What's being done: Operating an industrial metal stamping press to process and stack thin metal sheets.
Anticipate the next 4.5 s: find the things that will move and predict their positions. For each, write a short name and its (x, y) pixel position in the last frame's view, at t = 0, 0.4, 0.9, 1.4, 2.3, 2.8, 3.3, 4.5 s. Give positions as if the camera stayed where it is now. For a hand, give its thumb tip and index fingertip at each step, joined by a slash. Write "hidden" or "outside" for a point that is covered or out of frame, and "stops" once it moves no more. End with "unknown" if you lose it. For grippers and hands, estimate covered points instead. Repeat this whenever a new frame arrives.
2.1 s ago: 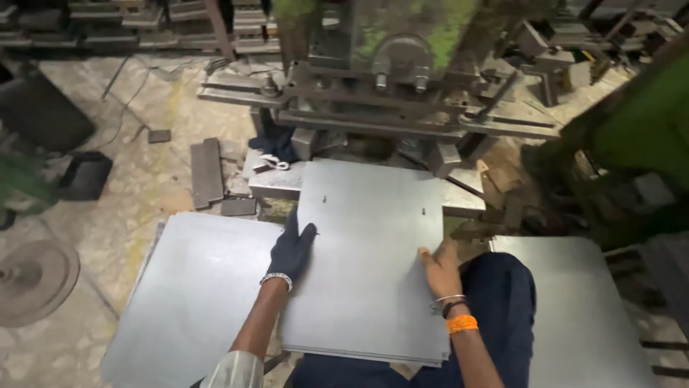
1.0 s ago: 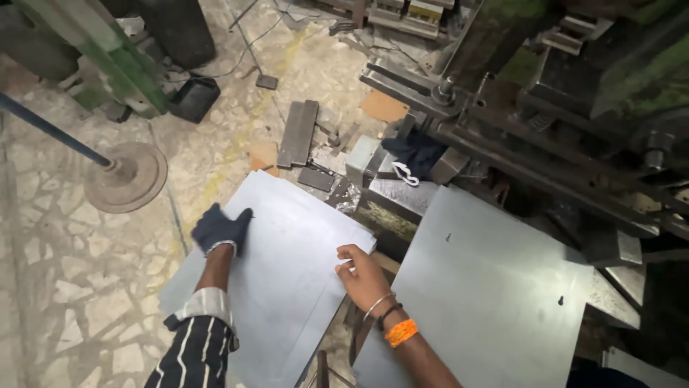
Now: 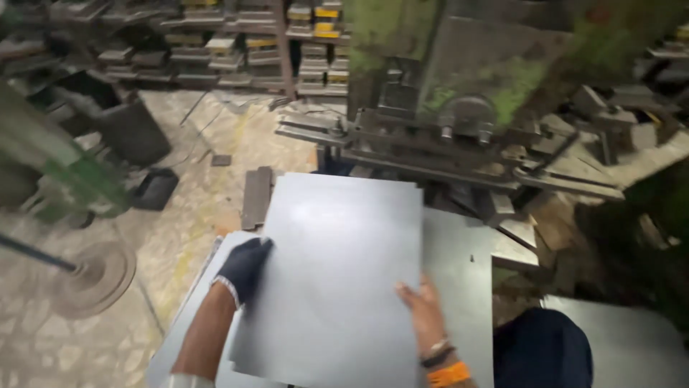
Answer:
thin grey metal sheet: (336, 275) (429, 246) (429, 215) (438, 208) (431, 214) (431, 218) (423, 302) (410, 286)
left hand: (267, 244)/(269, 249) (378, 235)/(356, 212) (368, 195)/(377, 185) (400, 182)/(381, 182) (390, 183)/(375, 184) (393, 195)/(378, 187) (367, 289)/(353, 263) (290, 253)/(288, 247)
right hand: (402, 290)/(409, 274) (496, 255)/(498, 243) (493, 208)/(496, 208) (496, 204)/(503, 205) (488, 205)/(490, 204) (493, 211)/(497, 204) (489, 317)/(489, 294) (303, 270)/(304, 248)

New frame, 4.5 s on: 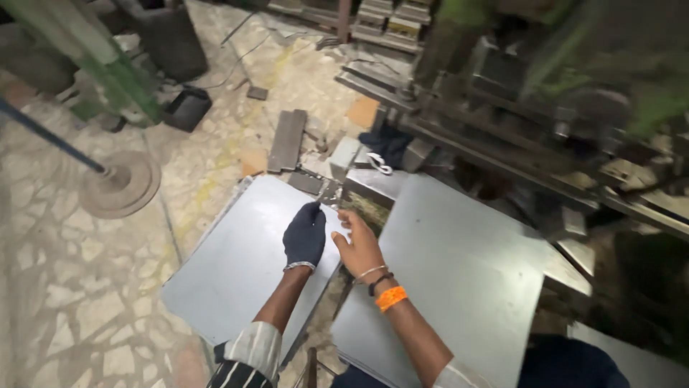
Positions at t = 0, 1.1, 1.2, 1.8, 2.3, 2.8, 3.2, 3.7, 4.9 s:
thin grey metal sheet: (250, 264) (240, 241) (253, 236) (458, 247) (473, 230) (473, 204) (473, 205) (466, 200) (467, 198)
left hand: (320, 215)/(317, 206) (176, 175)/(170, 193) (185, 169)/(185, 194) (400, 234)/(401, 211) (404, 209)/(412, 194) (443, 171)/(427, 164) (443, 172)/(426, 164) (439, 170)/(418, 161) (444, 179)/(428, 166)
right hand: (332, 237)/(337, 213) (328, 248)/(324, 241) (350, 249)/(337, 250) (562, 297)/(554, 275) (576, 271)/(573, 261) (564, 217)/(560, 213) (565, 219)/(567, 220) (563, 213)/(564, 211) (557, 221)/(563, 211)

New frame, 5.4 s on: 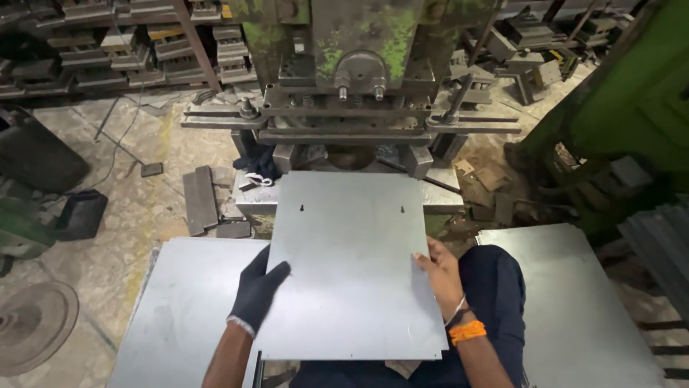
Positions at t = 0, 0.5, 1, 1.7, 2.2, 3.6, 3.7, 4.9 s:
thin grey metal sheet: (188, 315) (188, 315) (185, 327) (171, 314) (285, 241) (352, 177) stops
left hand: (286, 272)/(276, 245) (246, 257)/(241, 245) (169, 285)/(124, 293) (97, 270)/(95, 293) (191, 259)/(202, 247) (296, 158)/(286, 155) stops
right hand: (417, 259)/(418, 237) (280, 263)/(279, 252) (232, 288)/(232, 277) (241, 275)/(261, 260) (351, 235)/(349, 219) (404, 154)/(412, 154) stops

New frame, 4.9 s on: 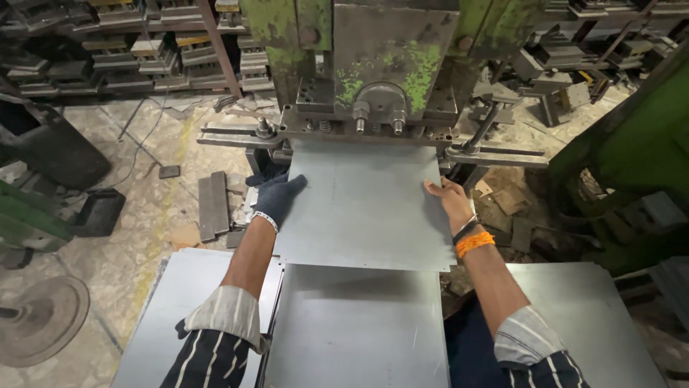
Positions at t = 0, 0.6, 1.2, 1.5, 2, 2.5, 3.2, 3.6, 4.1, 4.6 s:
thin grey metal sheet: (364, 200) (367, 204) (358, 285) stops
thin grey metal sheet: (194, 321) (194, 321) (194, 321) (194, 321) (194, 321) (194, 321) (194, 321) (194, 321) (178, 325) (182, 314)
left hand: (313, 181)/(302, 177) (312, 183)/(302, 178) (295, 280)/(286, 268) (247, 272)/(244, 260) (203, 269)/(180, 256) (176, 284)/(143, 294) (176, 300)/(142, 301) (178, 301)/(145, 301) (165, 293)/(145, 300) (152, 286)/(136, 298)
right hand: (425, 181)/(429, 179) (429, 187)/(432, 180) (417, 280)/(432, 261) (350, 276)/(346, 261) (241, 299)/(250, 288) (246, 302)/(262, 291) (232, 314)/(250, 316) (240, 314)/(257, 316) (210, 292)/(225, 284) (236, 274)/(245, 271)

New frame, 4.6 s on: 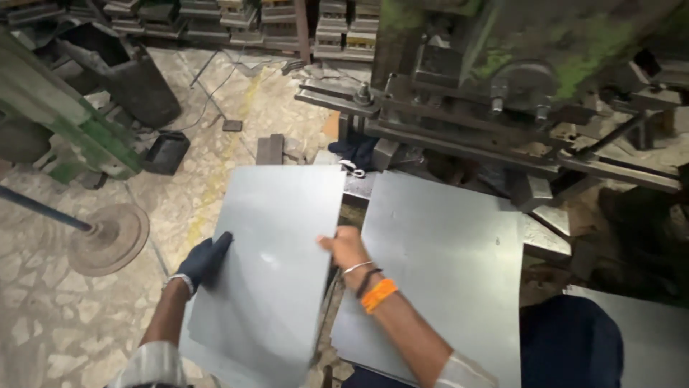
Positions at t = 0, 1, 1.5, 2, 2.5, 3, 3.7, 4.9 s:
thin grey metal sheet: (269, 269) (459, 209) (466, 186) (459, 183) (454, 182) (452, 185) (435, 273) (419, 295)
thin grey metal sheet: hidden (265, 267) (265, 267) (265, 267) (265, 267) (265, 267) (265, 267) (256, 280)
left hand: (236, 235)/(214, 242) (374, 202)/(374, 192) (410, 160)/(398, 155) (409, 155)/(397, 152) (410, 153)/(397, 154) (412, 151)/(396, 155) (378, 263)/(368, 230) (239, 233)/(204, 232)
right hand: (321, 241)/(326, 240) (524, 217)/(532, 201) (524, 177)/(526, 175) (520, 174)/(522, 170) (518, 174)/(523, 178) (517, 171)/(520, 173) (508, 289)/(516, 262) (314, 254)/(312, 239)

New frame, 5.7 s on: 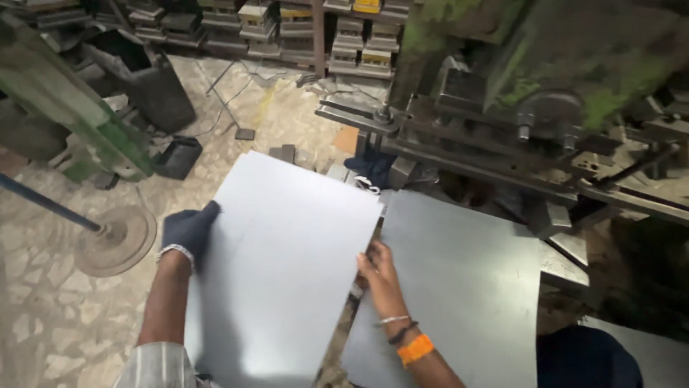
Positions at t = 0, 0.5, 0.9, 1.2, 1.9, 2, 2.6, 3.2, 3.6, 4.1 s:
thin grey metal sheet: (274, 269) (446, 259) (467, 223) (466, 211) (472, 209) (471, 213) (462, 215) (460, 242) (439, 290) (444, 292)
left hand: (214, 207)/(208, 223) (375, 248)/(374, 240) (410, 203)/(396, 192) (412, 179)/(400, 173) (418, 176)/(405, 170) (417, 179)/(404, 172) (411, 179)/(398, 172) (416, 229)/(396, 199) (385, 279)/(380, 241) (382, 247)/(378, 236)
right hand: (360, 260)/(373, 242) (522, 292)/(525, 268) (545, 236)/(546, 226) (543, 213)/(542, 208) (549, 207)/(549, 204) (549, 208)/(548, 208) (539, 206)/(539, 206) (539, 263)/(548, 242) (517, 317)/(536, 294) (446, 288)/(453, 257)

